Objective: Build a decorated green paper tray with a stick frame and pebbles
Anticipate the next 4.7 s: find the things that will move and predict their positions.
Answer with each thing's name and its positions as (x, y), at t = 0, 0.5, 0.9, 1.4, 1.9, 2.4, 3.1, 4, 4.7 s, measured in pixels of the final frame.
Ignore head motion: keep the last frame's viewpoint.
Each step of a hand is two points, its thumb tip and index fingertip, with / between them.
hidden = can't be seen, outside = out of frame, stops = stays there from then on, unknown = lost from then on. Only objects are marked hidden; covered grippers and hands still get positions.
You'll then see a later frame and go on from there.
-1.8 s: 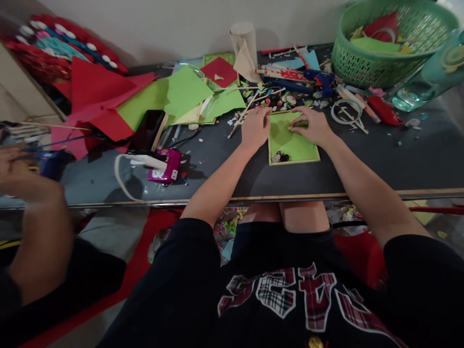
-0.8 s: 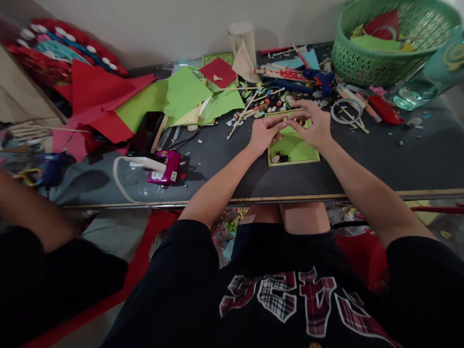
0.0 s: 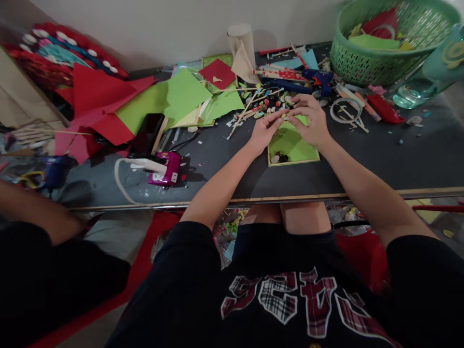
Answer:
left hand: (285, 118)/(289, 113) (287, 119)/(289, 114) (286, 122)/(284, 115) (284, 118)/(283, 115) (285, 116)/(284, 117) (282, 117)/(286, 112) (286, 126)/(286, 122) (288, 126)/(287, 126) (289, 127)/(290, 124)
right hand: (281, 121)/(284, 118) (283, 121)/(284, 120) (284, 122)/(282, 123) (289, 120)/(282, 118) (285, 120)/(285, 107) (281, 124)/(281, 116) (285, 123)/(278, 121) (286, 129)/(283, 124) (286, 129)/(284, 125)

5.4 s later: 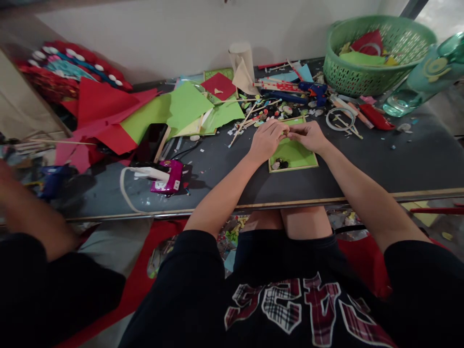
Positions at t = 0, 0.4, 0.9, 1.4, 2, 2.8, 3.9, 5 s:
left hand: (288, 134)/(288, 132) (287, 134)/(288, 130) (286, 134)/(289, 133) (286, 133)/(286, 132) (283, 131)/(283, 135) (277, 127)/(276, 125) (286, 129)/(285, 125) (267, 132)/(274, 131)
right hand: (284, 136)/(281, 133) (284, 137)/(282, 135) (282, 138)/(282, 137) (284, 136)/(281, 135) (284, 138)/(282, 136) (285, 131)/(283, 132) (285, 132)/(280, 133) (292, 167)/(288, 160)

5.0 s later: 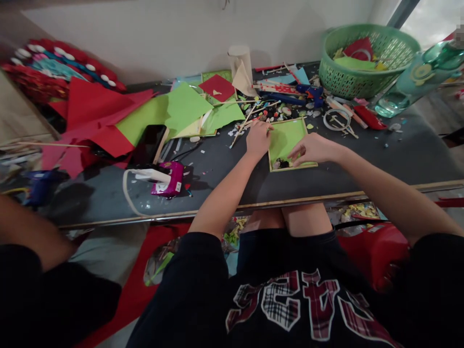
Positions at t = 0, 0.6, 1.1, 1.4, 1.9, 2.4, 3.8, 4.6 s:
left hand: (266, 133)/(273, 133) (267, 136)/(276, 131) (268, 133)/(269, 125) (267, 132)/(270, 127) (262, 131)/(268, 129) (252, 125)/(258, 125) unknown
right hand: (292, 167)/(287, 161) (291, 163)/(284, 158) (255, 166)/(250, 143) (253, 167)/(249, 142) (242, 170)/(239, 146) (242, 171)/(239, 145) (253, 154)/(257, 129) (282, 134)/(280, 135)

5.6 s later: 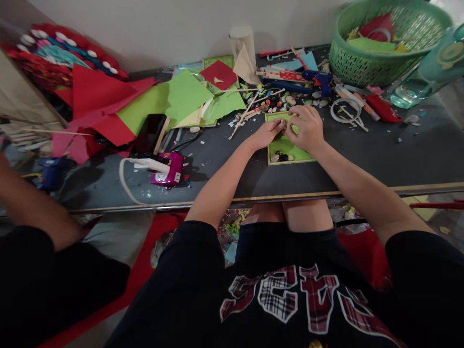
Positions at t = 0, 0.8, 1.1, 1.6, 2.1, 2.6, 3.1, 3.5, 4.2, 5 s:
left hand: (286, 124)/(283, 133) (283, 119)/(285, 124) (284, 120)/(282, 128) (284, 123)/(283, 113) (283, 123)/(286, 123) (283, 124)/(282, 121) (283, 123)/(286, 111) (285, 127)/(289, 117) (284, 127)/(286, 119) (285, 130)/(283, 123)
right hand: (280, 126)/(284, 126) (314, 96)/(315, 109) (284, 124)/(287, 117) (282, 127)/(279, 121) (286, 128)/(279, 123) (287, 122)/(278, 126) (288, 116)/(281, 124) (289, 117)/(287, 129) (289, 118)/(286, 129) (285, 120)/(285, 132)

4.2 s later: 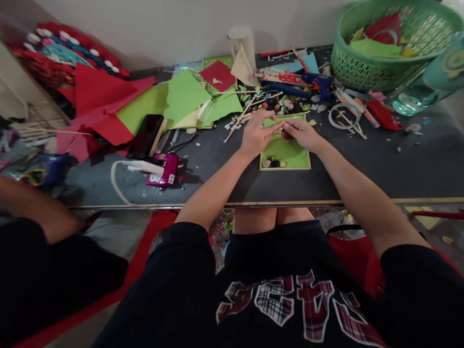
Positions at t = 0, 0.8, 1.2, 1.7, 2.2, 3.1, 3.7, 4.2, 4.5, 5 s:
right hand: (283, 124)/(282, 133) (280, 125)/(281, 137) (279, 124)/(277, 130) (279, 125)/(279, 132) (279, 129)/(283, 136) (281, 122)/(282, 131) (284, 123)/(284, 133) (282, 122)/(282, 132) (279, 124)/(282, 132) (280, 133)/(278, 136)

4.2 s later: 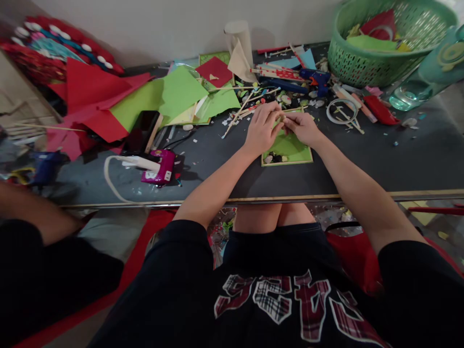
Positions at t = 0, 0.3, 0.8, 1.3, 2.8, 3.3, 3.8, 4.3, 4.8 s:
left hand: (282, 123)/(282, 118) (280, 122)/(278, 121) (282, 127)/(277, 126) (284, 128)/(277, 126) (279, 126)/(275, 122) (279, 128)/(276, 123) (279, 124)/(277, 121) (278, 125)/(275, 121) (278, 123)/(276, 111)
right hand: (280, 117)/(280, 128) (277, 120)/(280, 129) (279, 129)/(276, 132) (277, 128)/(277, 134) (279, 122)/(276, 128) (278, 127)/(276, 132) (274, 123)/(278, 134) (277, 124)/(277, 134) (282, 117)/(276, 124)

